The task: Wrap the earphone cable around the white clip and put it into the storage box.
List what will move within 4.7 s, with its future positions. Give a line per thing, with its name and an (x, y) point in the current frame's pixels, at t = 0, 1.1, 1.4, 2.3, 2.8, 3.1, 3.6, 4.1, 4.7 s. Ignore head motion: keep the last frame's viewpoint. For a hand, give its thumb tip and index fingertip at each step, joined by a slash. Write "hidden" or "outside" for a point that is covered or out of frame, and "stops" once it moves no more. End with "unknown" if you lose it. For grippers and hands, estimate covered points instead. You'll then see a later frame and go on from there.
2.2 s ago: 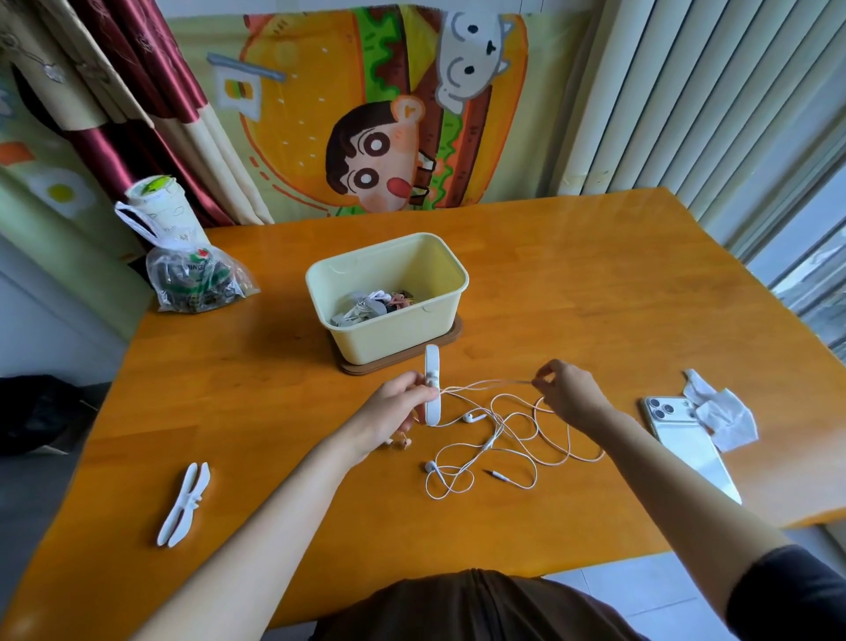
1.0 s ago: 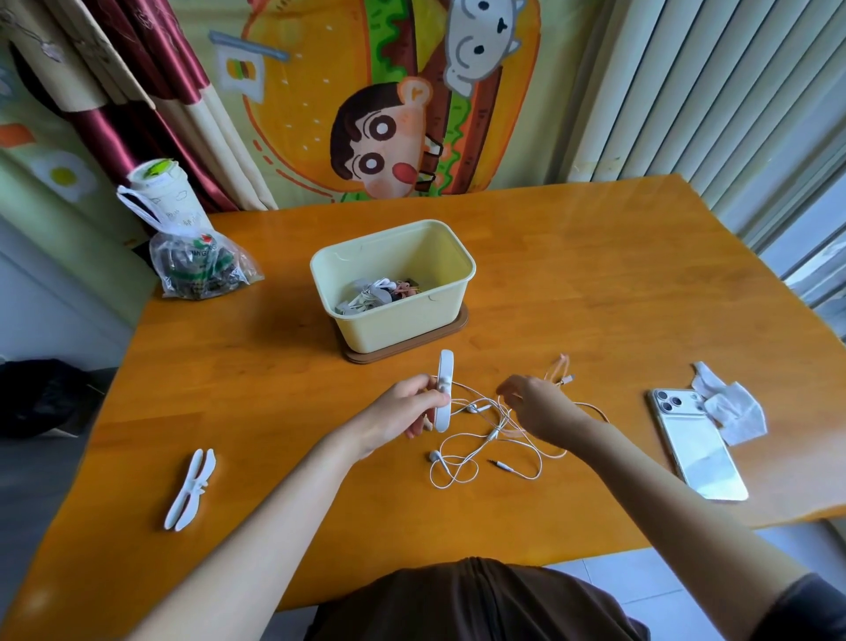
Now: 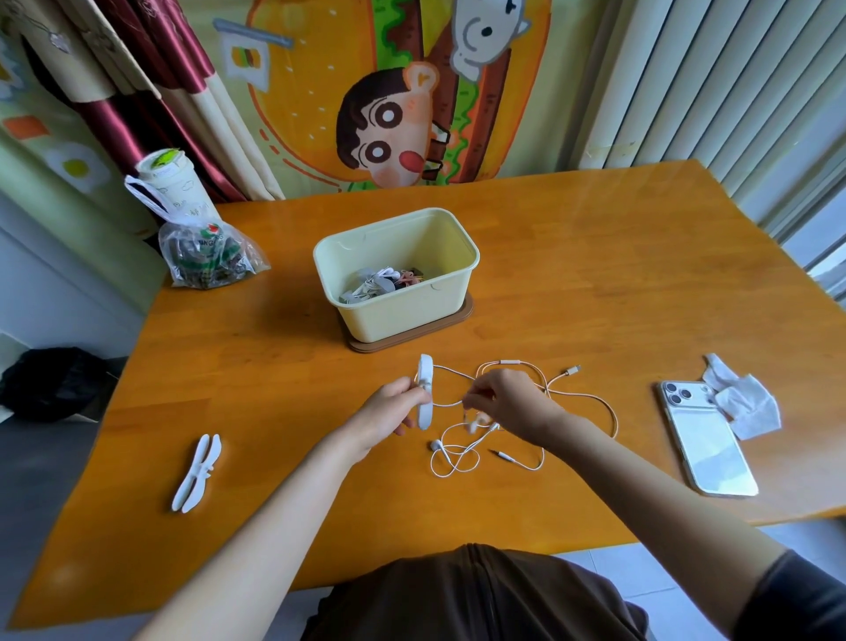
white cable winder clip: (424, 389) (452, 363) (454, 358) (444, 362) (427, 370) (421, 369) (392, 360) (362, 391) (381, 435)
white earphone cable: (522, 403) (506, 414) (507, 414) (524, 406) (525, 405) (516, 402) (493, 391) (475, 403) (487, 406)
left hand: (430, 389)/(436, 396) (449, 365)/(461, 378) (444, 364)/(462, 369) (434, 354)/(456, 361) (417, 373)/(432, 366) (409, 372)/(420, 360) (390, 357)/(397, 357) (363, 376)/(368, 381) (383, 420)/(384, 423)
right hand: (463, 397)/(462, 398) (457, 362)/(459, 362) (460, 357)/(462, 359) (449, 357)/(452, 365) (429, 363)/(433, 367) (421, 365)/(425, 368) (390, 352)/(398, 354) (364, 388)/(370, 390) (399, 420)/(402, 416)

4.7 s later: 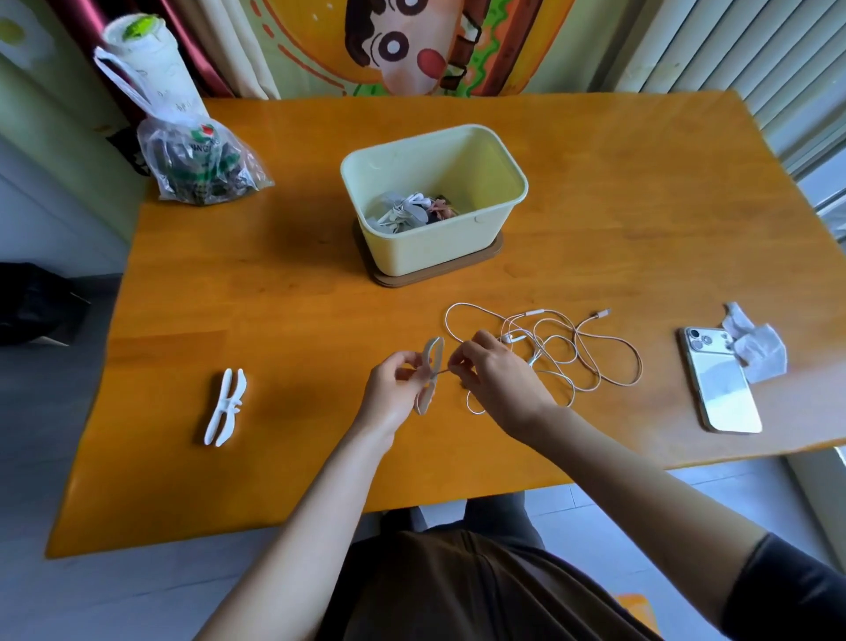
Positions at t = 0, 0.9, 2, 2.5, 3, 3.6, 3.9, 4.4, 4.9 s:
white cable winder clip: (430, 375) (458, 362) (406, 317) (426, 356) (458, 312) (454, 313) (465, 336) (527, 356) (487, 275)
white earphone cable: (545, 350) (537, 362) (536, 341) (521, 353) (554, 345) (568, 348) (571, 348) (562, 364) (561, 365)
left hand: (431, 361)/(433, 363) (461, 356)/(468, 346) (406, 309)/(408, 303) (430, 347)/(436, 344) (450, 311)/(459, 295) (450, 313)/(453, 306) (462, 338)/(464, 330) (522, 366)/(533, 351) (482, 277)/(486, 260)
right hand: (451, 361)/(452, 357) (476, 322)/(478, 334) (427, 307)/(417, 318) (447, 315)/(447, 324) (467, 317)/(461, 340) (489, 341)/(476, 359) (516, 354)/(506, 370) (532, 328)/(526, 331) (522, 315)/(522, 343)

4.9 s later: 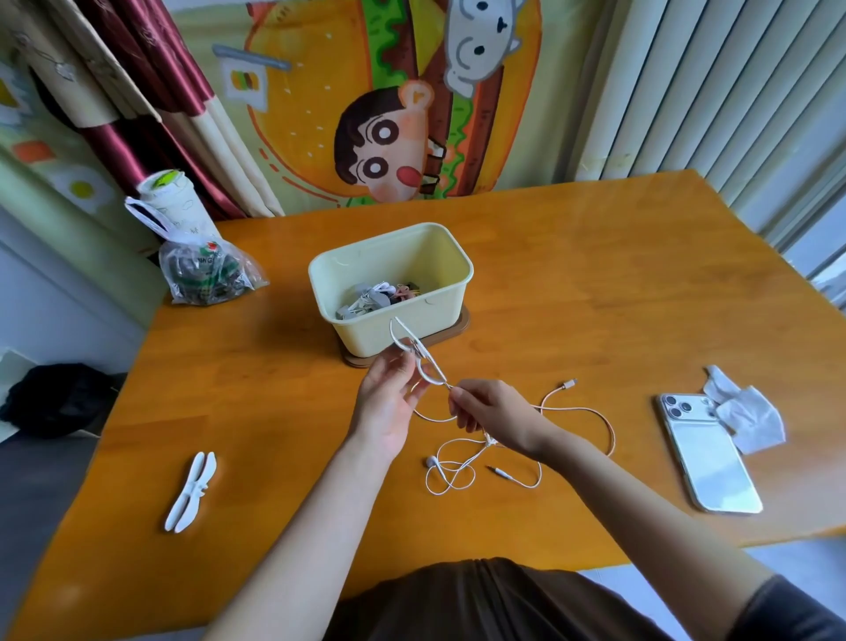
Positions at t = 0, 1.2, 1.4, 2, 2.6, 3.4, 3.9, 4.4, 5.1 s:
white cable winder clip: (418, 352) (463, 393) (457, 369) (414, 330) (440, 389) (447, 403) (444, 400) (458, 405) (415, 324)
white earphone cable: (494, 437) (507, 426) (509, 423) (493, 438) (504, 423) (502, 425) (503, 424) (502, 426) (489, 429)
left hand: (413, 354)/(416, 339) (458, 400)/(465, 382) (453, 373)/(460, 355) (410, 334)/(412, 320) (434, 391)/(438, 379) (448, 400)/(455, 390) (448, 392)/(453, 386) (459, 400)/(467, 389) (410, 327)/(412, 308)
right hand: (453, 388)/(454, 416) (471, 351)/(469, 361) (470, 341)/(468, 363) (445, 363)/(437, 394) (468, 347)/(463, 356) (490, 331)/(482, 335) (490, 318)/(483, 321) (496, 325)/(488, 327) (450, 360)/(442, 369)

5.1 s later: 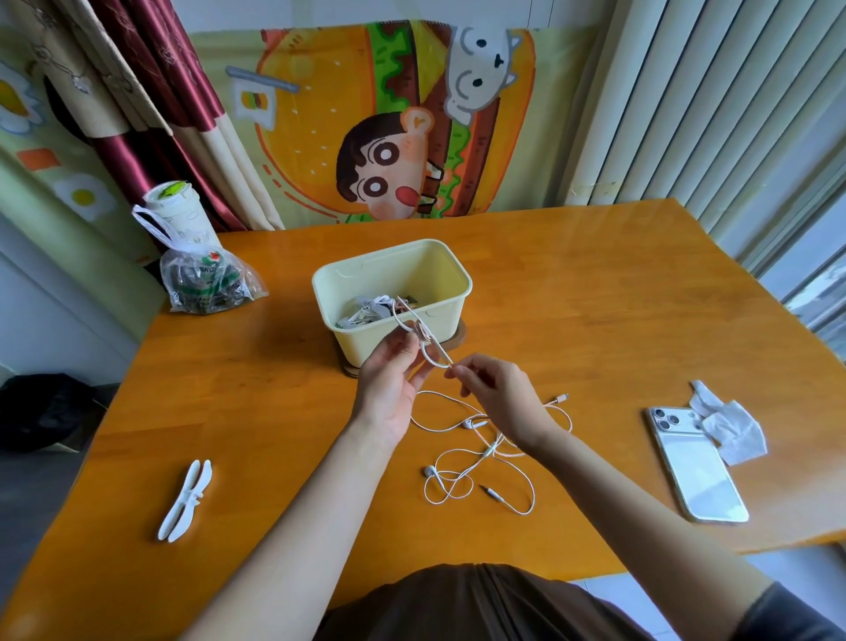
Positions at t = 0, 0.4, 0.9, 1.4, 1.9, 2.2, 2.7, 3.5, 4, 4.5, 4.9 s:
white cable winder clip: (420, 332) (403, 339) (443, 393) (458, 391) (421, 344) (410, 346) (399, 357) (440, 398) (456, 409) (434, 347) (419, 353)
white earphone cable: (490, 434) (483, 442) (503, 431) (504, 431) (482, 429) (471, 421) (468, 421) (488, 426) (492, 428) (478, 427) (471, 431)
left hand: (415, 335)/(418, 316) (399, 339)/(399, 335) (443, 384)/(446, 378) (454, 392)/(463, 379) (418, 346)/(422, 329) (409, 347)/(412, 333) (394, 358)/(394, 350) (442, 393)/(444, 384) (454, 407)/(461, 396) (428, 351)/(431, 332) (415, 355)/(417, 349)
right hand: (453, 367)/(445, 376) (441, 390)/(434, 393) (470, 365)/(468, 363) (472, 367)/(472, 368) (457, 393)/(451, 404) (447, 397)/(437, 404) (443, 406)/(429, 398) (470, 360)/(460, 367) (477, 358)/(477, 358) (464, 383)/(452, 392) (450, 389)/(435, 392)

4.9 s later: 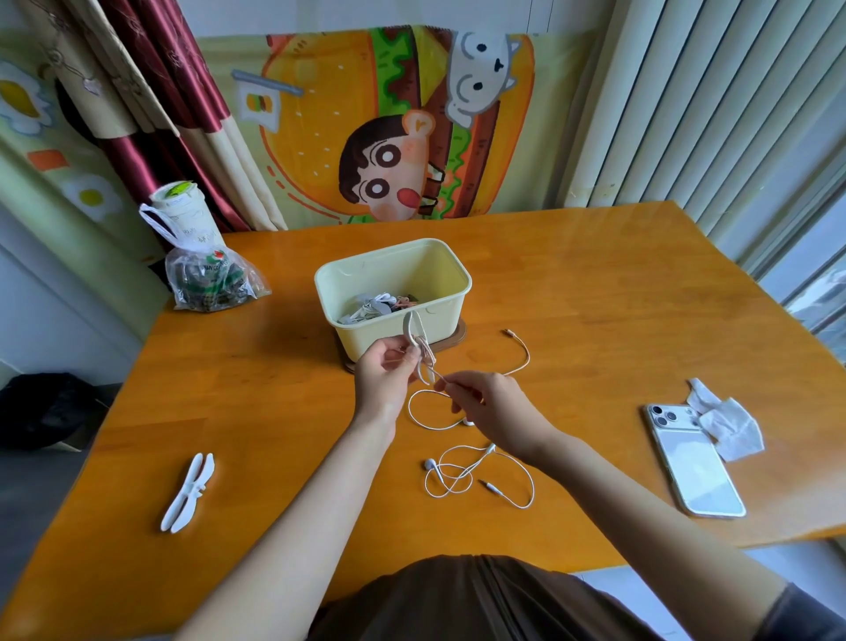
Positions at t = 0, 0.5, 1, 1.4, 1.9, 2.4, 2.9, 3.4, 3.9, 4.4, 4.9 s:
white cable winder clip: (419, 346) (452, 377) (461, 396) (453, 356) (426, 347) (451, 375) (456, 384) (453, 354) (433, 344) (419, 354) (449, 395)
white earphone cable: (469, 423) (494, 423) (494, 423) (479, 419) (463, 421) (481, 421) (478, 418) (474, 415) (466, 419) (450, 430) (477, 429)
left hand: (414, 348)/(417, 342) (452, 376)/(453, 366) (461, 396)/(468, 384) (450, 355)/(458, 341) (420, 347)/(423, 340) (446, 378)/(443, 367) (453, 376)/(462, 368) (448, 358)/(458, 340) (429, 348)/(437, 328) (410, 354)/(415, 345) (441, 394)/(447, 385)
right hand: (448, 381)/(434, 384) (477, 338)/(475, 345) (478, 352)/(477, 354) (470, 369)/(466, 387) (445, 381)/(433, 392) (463, 372)/(464, 380) (470, 342)/(477, 350) (465, 339)/(461, 361) (453, 360)/(443, 376) (435, 388)/(421, 392) (461, 371)/(469, 384)

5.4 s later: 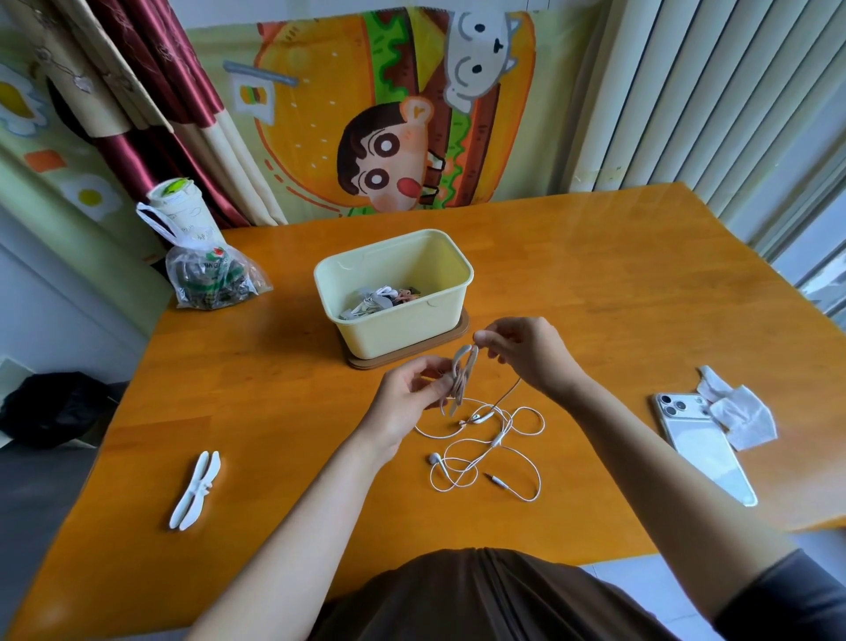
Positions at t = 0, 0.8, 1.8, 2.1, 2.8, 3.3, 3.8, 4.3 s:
white cable winder clip: (460, 378) (419, 360) (458, 399) (463, 395) (417, 354) (418, 362) (460, 412) (462, 370)
white earphone cable: (482, 418) (457, 434) (483, 425) (481, 423) (454, 428) (454, 429) (483, 426) (480, 423)
left hand: (457, 377)/(463, 366) (417, 363)/(419, 350) (454, 398)/(462, 388) (461, 396)/(466, 380) (410, 355)/(412, 346) (408, 360)/(410, 354) (457, 402)/(465, 398) (456, 376)/(465, 355)
right hand: (470, 332)/(478, 350) (449, 388)/(439, 401) (464, 357)/(478, 360) (468, 348)/(483, 360) (450, 397)/(439, 401) (444, 391)/(435, 397) (473, 379)/(483, 370) (479, 357)/(480, 371)

